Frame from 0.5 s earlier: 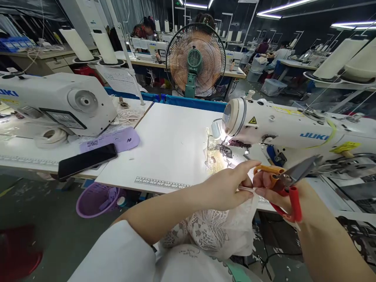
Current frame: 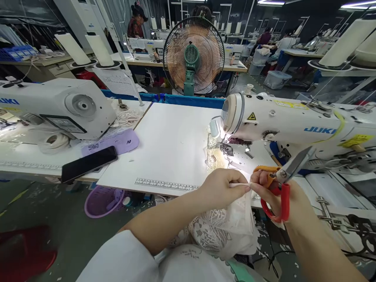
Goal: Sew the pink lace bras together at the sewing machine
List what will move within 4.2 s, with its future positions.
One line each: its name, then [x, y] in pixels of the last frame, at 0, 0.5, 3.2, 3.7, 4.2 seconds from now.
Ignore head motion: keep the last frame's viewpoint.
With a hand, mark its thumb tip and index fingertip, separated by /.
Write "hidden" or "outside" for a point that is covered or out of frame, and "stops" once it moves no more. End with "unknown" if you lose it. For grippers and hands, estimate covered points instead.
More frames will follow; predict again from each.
red and orange scissors: [280, 182] [263, 208] [272, 156] stops
pink lace bra: [229, 215] [226, 206] [195, 204] [192, 200] [164, 168]
left hand: [251, 188]/[246, 192] [243, 180]/[234, 184] unknown
right hand: [250, 184]/[262, 188] [259, 217]/[256, 218] [187, 193]/[180, 181] [195, 196]/[197, 197] [206, 167]/[207, 168]

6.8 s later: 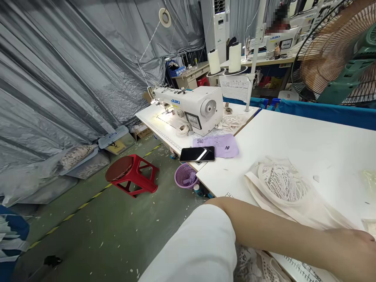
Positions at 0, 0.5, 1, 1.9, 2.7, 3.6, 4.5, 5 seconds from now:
pink lace bra: hidden hidden [293, 197] [306, 193] [305, 189] [309, 190] [311, 188] [315, 190]

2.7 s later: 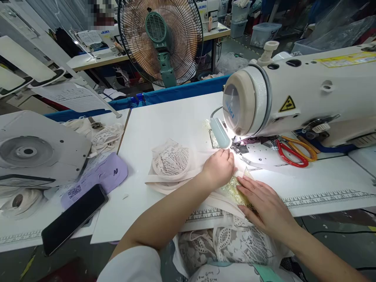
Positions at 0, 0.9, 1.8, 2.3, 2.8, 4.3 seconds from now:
pink lace bra: [185, 168] [185, 168] [185, 166] [187, 166] [187, 164] [194, 192]
left hand: [236, 167]/[232, 152] [235, 170]/[235, 168] [227, 165]/[232, 163] [223, 158]/[228, 156] [217, 149]/[223, 148] [213, 148]/[212, 145]
right hand: [241, 205]/[235, 188] [241, 205]/[236, 189] [241, 204]/[235, 190] [241, 204]/[235, 190] [239, 200]/[235, 187] [226, 171]/[225, 168]

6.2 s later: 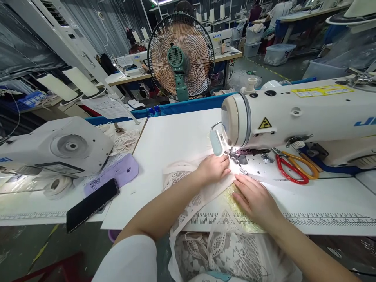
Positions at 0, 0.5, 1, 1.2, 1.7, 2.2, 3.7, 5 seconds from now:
pink lace bra: [194, 192] [195, 187] [193, 185] [194, 185] [194, 183] [188, 170] [185, 141] [185, 141]
pink lace bra: hidden hidden hidden hidden hidden hidden [230, 233] [184, 174]
left hand: [230, 170]/[228, 161] [233, 182]/[233, 175] [224, 173]/[229, 172] [223, 170]/[228, 169] [222, 163]/[225, 160] [195, 187]/[192, 178] [196, 219]/[205, 185] [235, 175]/[230, 166]
right hand: [235, 193]/[232, 183] [234, 191]/[230, 178] [236, 190]/[229, 180] [235, 189]/[230, 181] [236, 188]/[231, 181] [240, 196]/[234, 189] [264, 214]/[257, 202] [243, 195]/[236, 188]

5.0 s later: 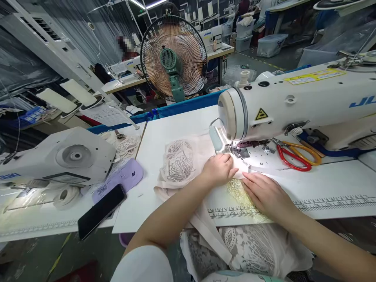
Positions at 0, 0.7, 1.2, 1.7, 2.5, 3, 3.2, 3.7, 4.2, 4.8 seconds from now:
pink lace bra: [188, 172] [189, 167] [188, 164] [189, 164] [191, 163] [191, 165] [191, 168] [200, 207] [200, 192] [199, 190]
left hand: [238, 169]/[233, 161] [233, 166]/[229, 154] [226, 175]/[233, 169] [224, 172]/[232, 168] [220, 160]/[226, 158] [205, 158]/[210, 153] [182, 169]/[187, 159] [178, 170]/[179, 174] [223, 156]/[222, 154] [232, 177]/[233, 166]
right hand: [247, 188]/[240, 181] [243, 187]/[236, 180] [244, 186]/[237, 179] [246, 186]/[239, 180] [246, 185]/[239, 181] [207, 224]/[206, 207] [225, 210]/[215, 214] [261, 191]/[260, 201] [234, 184]/[230, 182] [228, 189]/[223, 182]

